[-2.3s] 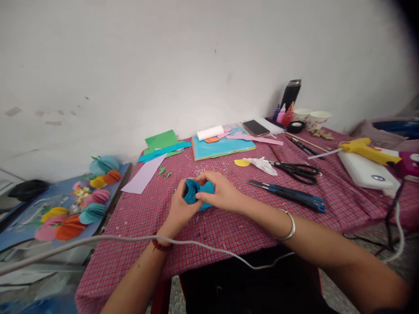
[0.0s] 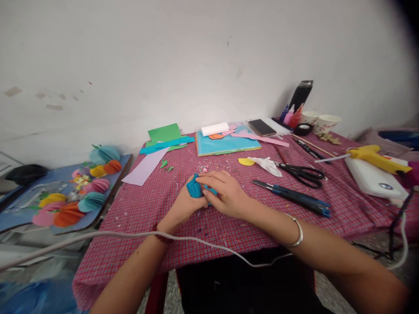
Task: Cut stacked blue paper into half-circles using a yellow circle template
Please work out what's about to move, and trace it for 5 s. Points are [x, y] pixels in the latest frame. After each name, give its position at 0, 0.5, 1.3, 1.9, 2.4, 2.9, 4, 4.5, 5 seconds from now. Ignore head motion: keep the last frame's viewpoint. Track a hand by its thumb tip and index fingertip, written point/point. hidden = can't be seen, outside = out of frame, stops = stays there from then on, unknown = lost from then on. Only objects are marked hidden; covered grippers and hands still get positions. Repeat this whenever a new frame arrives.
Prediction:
small bundle of folded blue papers: [194, 188] [186, 186] [177, 149] [189, 148] stops
thick stack of folded blue papers: [212, 192] [212, 192] [201, 186] [204, 181] [215, 187] [216, 191] [210, 185] [213, 180] [216, 182]
left hand: [212, 197]/[207, 186] [205, 191]/[196, 172] [183, 149]/[177, 149] [189, 150]/[184, 149] unknown
right hand: [206, 192]/[196, 182] [213, 182]/[210, 186] [213, 177]/[213, 177] [215, 179]/[212, 177] [218, 178]/[213, 174] [216, 183]/[211, 176] [216, 187]/[208, 171] [217, 169]/[216, 165] [221, 170]/[219, 165]

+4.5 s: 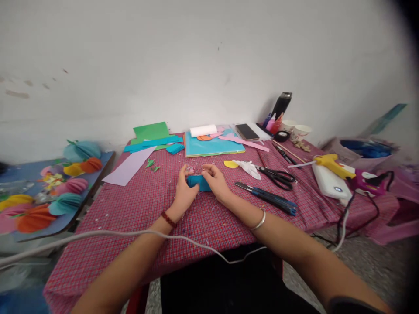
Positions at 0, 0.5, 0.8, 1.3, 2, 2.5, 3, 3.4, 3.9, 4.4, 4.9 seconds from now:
thick stack of folded blue papers: [198, 182] [202, 185] [205, 183] [192, 175] [193, 187] [199, 187] [204, 185] [204, 182] [204, 182] [200, 177] [202, 177]
left hand: [197, 185]/[188, 166] [201, 187]/[194, 167] [201, 184]/[205, 182] [193, 173]/[192, 174] [195, 177]/[195, 172] [196, 175]/[207, 180] [210, 193]/[211, 187] [206, 196]/[209, 200] [202, 195]/[210, 191] [202, 183]/[198, 188] [204, 184]/[200, 186]
right hand: [203, 171]/[202, 167] [207, 172]/[205, 167] [207, 170]/[204, 168] [208, 165]/[200, 161] [195, 190]/[183, 181] [195, 190]/[187, 185] [202, 176]/[192, 178] [202, 178]/[193, 180] [199, 179]/[193, 181] [204, 169]/[203, 179] [205, 172]/[209, 177]

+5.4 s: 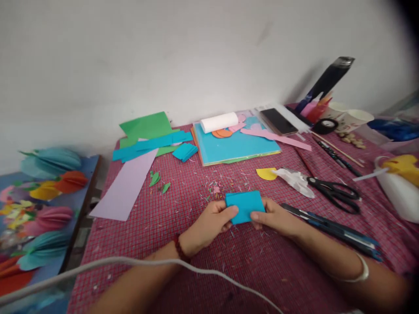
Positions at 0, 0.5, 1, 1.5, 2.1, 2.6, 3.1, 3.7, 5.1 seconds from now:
thick stack of folded blue papers: [245, 207] [246, 210] [257, 232] [261, 237] [251, 245] [251, 246] [256, 243] [261, 243] [260, 245]
yellow half-circle template: [266, 174] [266, 174] [266, 174] [266, 174] [265, 173] [268, 173] [256, 184] [239, 215] [241, 227]
left hand: [239, 207]/[233, 217] [234, 201]/[231, 200] [244, 228]/[241, 212] [248, 236]/[246, 227] [249, 241]/[244, 213] [245, 233]/[245, 223] [246, 237]/[244, 221] [244, 241]/[248, 221] [241, 237]/[242, 218]
right hand: [250, 215]/[255, 223] [244, 218]/[247, 222] [246, 209]/[239, 204] [252, 207]/[246, 202] [269, 177]/[262, 172] [275, 178]/[266, 174] [264, 191]/[258, 187] [250, 216]/[243, 219] [256, 239]/[248, 228]

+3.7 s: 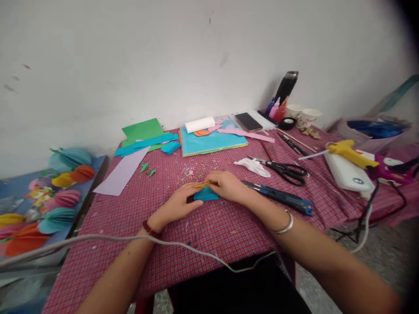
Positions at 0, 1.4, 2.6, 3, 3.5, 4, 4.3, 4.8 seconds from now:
thin stack of folded blue papers: hidden [202, 189] [207, 188] [208, 189] [200, 179] [208, 171] [200, 181] [193, 198]
yellow half-circle template: [201, 186] [202, 195] [206, 191] [208, 190] [196, 183] [199, 176] [192, 187] [188, 201]
left hand: [203, 203]/[208, 190] [202, 203]/[204, 189] [200, 191]/[206, 187] [205, 196]/[209, 189] [188, 188]/[198, 180] [192, 188]/[190, 175] [198, 189]/[203, 195] [190, 206]/[189, 206]
right hand: [209, 185]/[204, 188] [210, 200]/[207, 194] [215, 191]/[209, 194] [215, 190]/[209, 192] [217, 162]/[213, 164] [205, 176]/[206, 177] [202, 186]/[205, 189] [197, 205]/[198, 208]

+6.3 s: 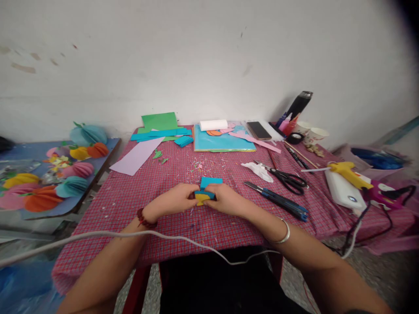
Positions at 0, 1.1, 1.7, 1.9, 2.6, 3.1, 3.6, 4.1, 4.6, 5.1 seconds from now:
thin stack of folded blue papers: [204, 195] [213, 195] [208, 202] [210, 204] [209, 203] [217, 186] [226, 189] [218, 190] [225, 189] [192, 184]
yellow half-circle template: [202, 199] [209, 197] [208, 206] [209, 207] [210, 206] [214, 190] [223, 195] [220, 196] [225, 197] [195, 189]
left hand: [200, 200]/[200, 202] [211, 201]/[210, 205] [208, 206]/[207, 206] [205, 205]/[205, 208] [205, 208]/[203, 209] [213, 186]/[208, 194] [228, 204]/[219, 204] [226, 204]/[220, 207] [228, 199]/[230, 198] [202, 190]/[196, 192]
right hand: [205, 202]/[205, 201] [208, 205]/[206, 199] [211, 205]/[212, 206] [213, 207]/[213, 208] [217, 209]/[218, 208] [221, 203]/[225, 203] [231, 202]/[235, 211] [232, 205]/[244, 215] [236, 207]/[244, 215] [276, 201]/[274, 199]

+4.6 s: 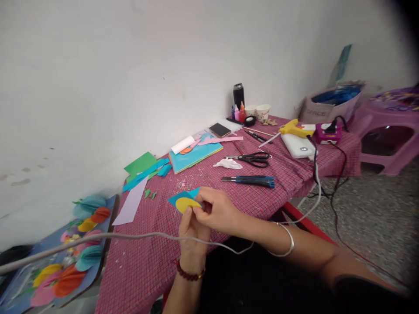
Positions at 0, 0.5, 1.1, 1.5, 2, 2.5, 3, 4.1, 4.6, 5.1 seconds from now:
thin stack of folded blue papers: [185, 199] [161, 207] [168, 208] [157, 216] [156, 213] [156, 212] [158, 212] [162, 209] [169, 211] [171, 210]
yellow half-circle template: [187, 205] [166, 210] [171, 209] [162, 218] [161, 214] [161, 213] [163, 213] [166, 212] [173, 212] [174, 212]
black-handled scissors: [251, 159] [251, 159] [250, 160] [239, 165] [203, 229] [203, 226] [205, 223] [205, 223] [209, 224] [210, 223]
left hand: [192, 205]/[195, 203] [171, 208]/[168, 211] [176, 210]/[176, 210] [166, 213]/[165, 216] [165, 210]/[164, 209] [167, 209]/[162, 208] [168, 209]/[163, 209] [170, 209]/[170, 210] [178, 210]/[173, 208] [180, 210]/[177, 210]
right hand: [196, 209]/[202, 211] [242, 184]/[242, 184] [256, 164]/[255, 159] [239, 180]/[233, 162] [209, 245]/[192, 221] [207, 241]/[192, 217] [205, 241]/[193, 216] [211, 238]/[196, 221] [216, 240]/[198, 221] [211, 240]/[199, 218]

